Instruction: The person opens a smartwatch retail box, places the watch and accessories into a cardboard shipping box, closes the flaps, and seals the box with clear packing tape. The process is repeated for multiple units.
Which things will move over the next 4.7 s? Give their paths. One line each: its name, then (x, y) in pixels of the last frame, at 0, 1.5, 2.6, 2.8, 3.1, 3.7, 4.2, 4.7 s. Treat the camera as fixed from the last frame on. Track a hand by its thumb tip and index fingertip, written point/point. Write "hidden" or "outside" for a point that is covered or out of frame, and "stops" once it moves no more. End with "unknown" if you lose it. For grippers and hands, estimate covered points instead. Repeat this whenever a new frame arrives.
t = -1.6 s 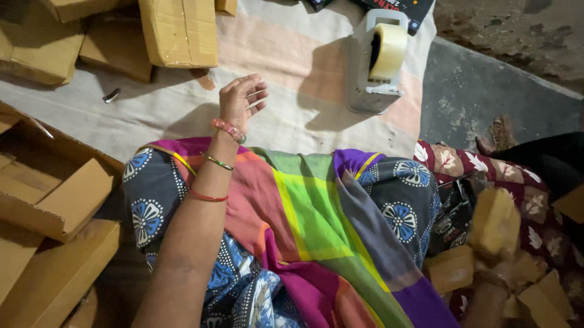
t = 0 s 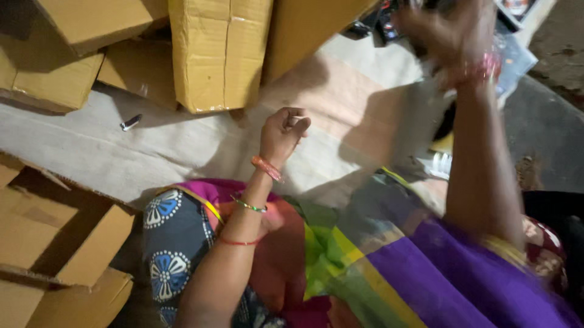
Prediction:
black smartwatch retail box (lid): hidden (355, 178) (388, 139) (398, 142) (400, 144) (431, 161) (375, 145) (335, 144)
white tray with smartwatch and orange strap: hidden (341, 180) (266, 106) (235, 96) (233, 96) (244, 100) (289, 123) (309, 163)
left hand: (306, 120)/(304, 115) (322, 168)/(323, 140) (230, 99)/(249, 77) (200, 101)/(214, 69) (193, 100)/(208, 67) (199, 95)/(215, 67) (257, 104)/(284, 92) (294, 125)/(322, 116)
right hand: (411, 27)/outside (351, 216)/(366, 172) (378, 169)/(397, 142) (396, 167)/(397, 145) (399, 168)/(397, 145) (472, 186)/(405, 153) (365, 185)/(395, 143) (317, 191)/(361, 148)

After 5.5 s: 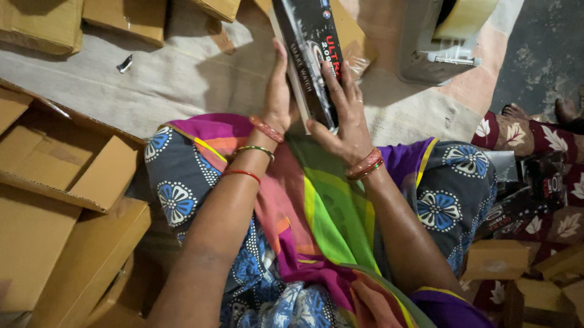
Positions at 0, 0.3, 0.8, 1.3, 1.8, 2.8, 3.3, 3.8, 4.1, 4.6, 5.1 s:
black smartwatch retail box (lid): (312, 59) (314, 60) (280, 64) (290, 71) (296, 81) (300, 97) (305, 112) (403, 77) (407, 62) (353, 52) (333, 49)
brown cardboard shipping box with old tape: (219, 7) (219, 7) (219, 7) (219, 7) (219, 7) (219, 7) (219, 7) (219, 7) outside (261, 15) (404, 115)
left hand: (275, 47)/(313, 46) (271, 50)/(319, 46) (237, 26)/(248, 25) (254, 27)/(260, 21) (243, 24)/(259, 26) (266, 60)/(272, 49) (271, 67)/(284, 65) outside outside outside (313, 102)/(284, 77)
right hand: (308, 126)/(328, 66) (297, 136)/(313, 76) (304, 121)/(348, 68) (320, 109)/(322, 90) (336, 107)/(334, 92) (331, 135)/(312, 117) (326, 146)/(314, 116) (406, 95)/(411, 78) (416, 84)/(419, 66) (367, 81)/(377, 73) (386, 88)/(406, 63)

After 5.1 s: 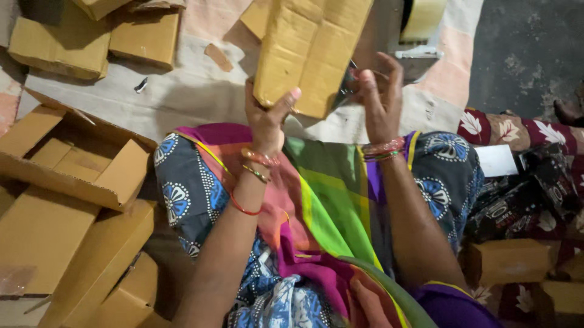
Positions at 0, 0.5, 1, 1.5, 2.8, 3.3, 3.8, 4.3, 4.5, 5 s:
brown cardboard shipping box with old tape: (308, 50) (364, 67) (344, 60) (290, 56) (317, 58) (304, 64) (287, 75) (291, 73) (284, 69) (264, 66)
left hand: (297, 91)/(273, 75) (332, 129)/(312, 101) (304, 89)/(282, 65) (290, 105)/(287, 85) (296, 79)/(243, 38) (259, 77)/(259, 49) (273, 77)/(243, 33) (281, 66)/(262, 44) (260, 45)/(253, 42) (236, 39)/(229, 48)
right hand: (363, 75)/(381, 53) (355, 86)/(399, 51) (344, 87)/(363, 58) (316, 103)/(320, 76) (381, 79)/(393, 51) (395, 76)/(381, 60) (379, 72)/(369, 65) (363, 79)/(352, 72) (364, 83)/(354, 68) (321, 106)/(326, 103)

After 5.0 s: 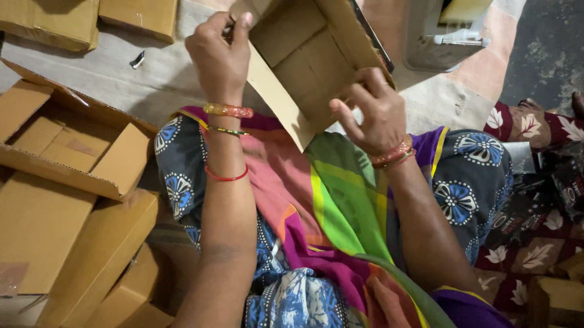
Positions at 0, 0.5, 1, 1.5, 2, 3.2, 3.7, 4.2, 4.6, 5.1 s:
black smartwatch retail box (lid): (376, 41) (376, 41) (376, 41) (376, 41) (356, 50) (360, 142) (381, 60) (348, 67) (333, 71) (333, 63)
brown cardboard shipping box with old tape: (306, 59) (298, 54) (307, 58) (288, 50) (246, 23) (273, 45) (281, 51) (337, 72) (326, 71) (327, 73)
left hand: (246, 13)/(236, 24) (226, 19)/(213, 32) (236, 27)/(239, 17) (201, 27)/(210, 14) (165, 21)/(173, 13) (227, 29)/(219, 13) (238, 38)/(242, 14) (285, 59)/(293, 12) (275, 30)/(283, 30) (280, 37)/(275, 36)
right hand: (341, 101)/(346, 98) (369, 89)/(377, 74) (387, 99)/(420, 24) (399, 70)/(444, 27) (355, 86)/(400, 54) (409, 102)/(397, 100) (439, 79)/(423, 67) (401, 86)/(400, 64) (376, 104)/(389, 83) (367, 100)/(399, 80)

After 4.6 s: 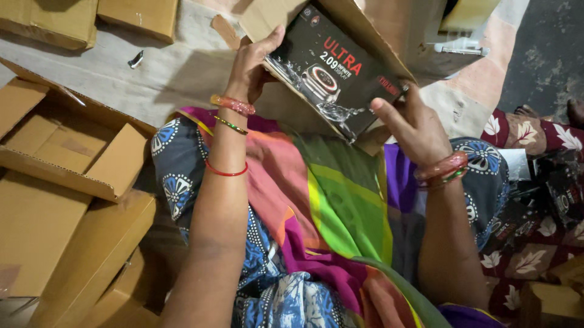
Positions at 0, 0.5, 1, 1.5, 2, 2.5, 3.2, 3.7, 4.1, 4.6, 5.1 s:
black smartwatch retail box (lid): (336, 71) (334, 64) (333, 64) (323, 58) (317, 55) (321, 55) (324, 54) (332, 59) (339, 74) (326, 44) hidden
brown cardboard shipping box with old tape: (328, 71) (328, 73) (326, 73) (319, 69) (315, 60) (316, 64) (322, 63) (335, 65) (337, 74) (321, 57) (325, 58)
left hand: (278, 29)/(285, 29) (282, 36)/(277, 35) (281, 39)/(282, 41) (265, 41)/(272, 40) (262, 40)/(271, 41) (262, 39)/(276, 37) (261, 44)/(263, 42) (302, 70)/(290, 37) (303, 74)/(313, 53) (259, 26)/(277, 30) (296, 40)/(290, 24)
right hand: (377, 104)/(390, 84) (368, 101)/(399, 82) (367, 127)/(377, 85) (361, 109)/(370, 94) (347, 117)/(348, 93) (355, 108)/(359, 70) (372, 94)/(376, 75) (391, 92)/(409, 51) (379, 91)/(391, 60) (385, 90)/(426, 47) (353, 99)/(377, 52)

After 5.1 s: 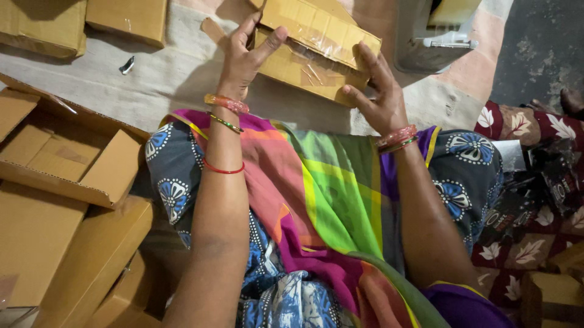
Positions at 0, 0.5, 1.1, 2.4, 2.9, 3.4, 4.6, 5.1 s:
brown cardboard shipping box with old tape: (313, 51) (313, 51) (331, 38) (327, 27) (324, 28) (327, 25) (327, 33) (323, 30)
strip of clear packing tape: hidden hidden hidden (452, 40) (447, 58) (438, 82) (330, 29) (318, 24)
left hand: (284, 34)/(277, 18) (282, 43)/(267, 13) (312, 87)/(298, 19) (352, 74)/outside (352, 73)/outside (347, 74)/outside (317, 59)/(320, 32) (298, 41)/outside
right hand: (343, 91)/(365, 43) (337, 94)/(352, 52) (366, 82)/(377, 50) (450, 35)/(455, 43) (472, 48)/(468, 36) (437, 72)/(440, 77) (336, 39)/outside (324, 24)/outside

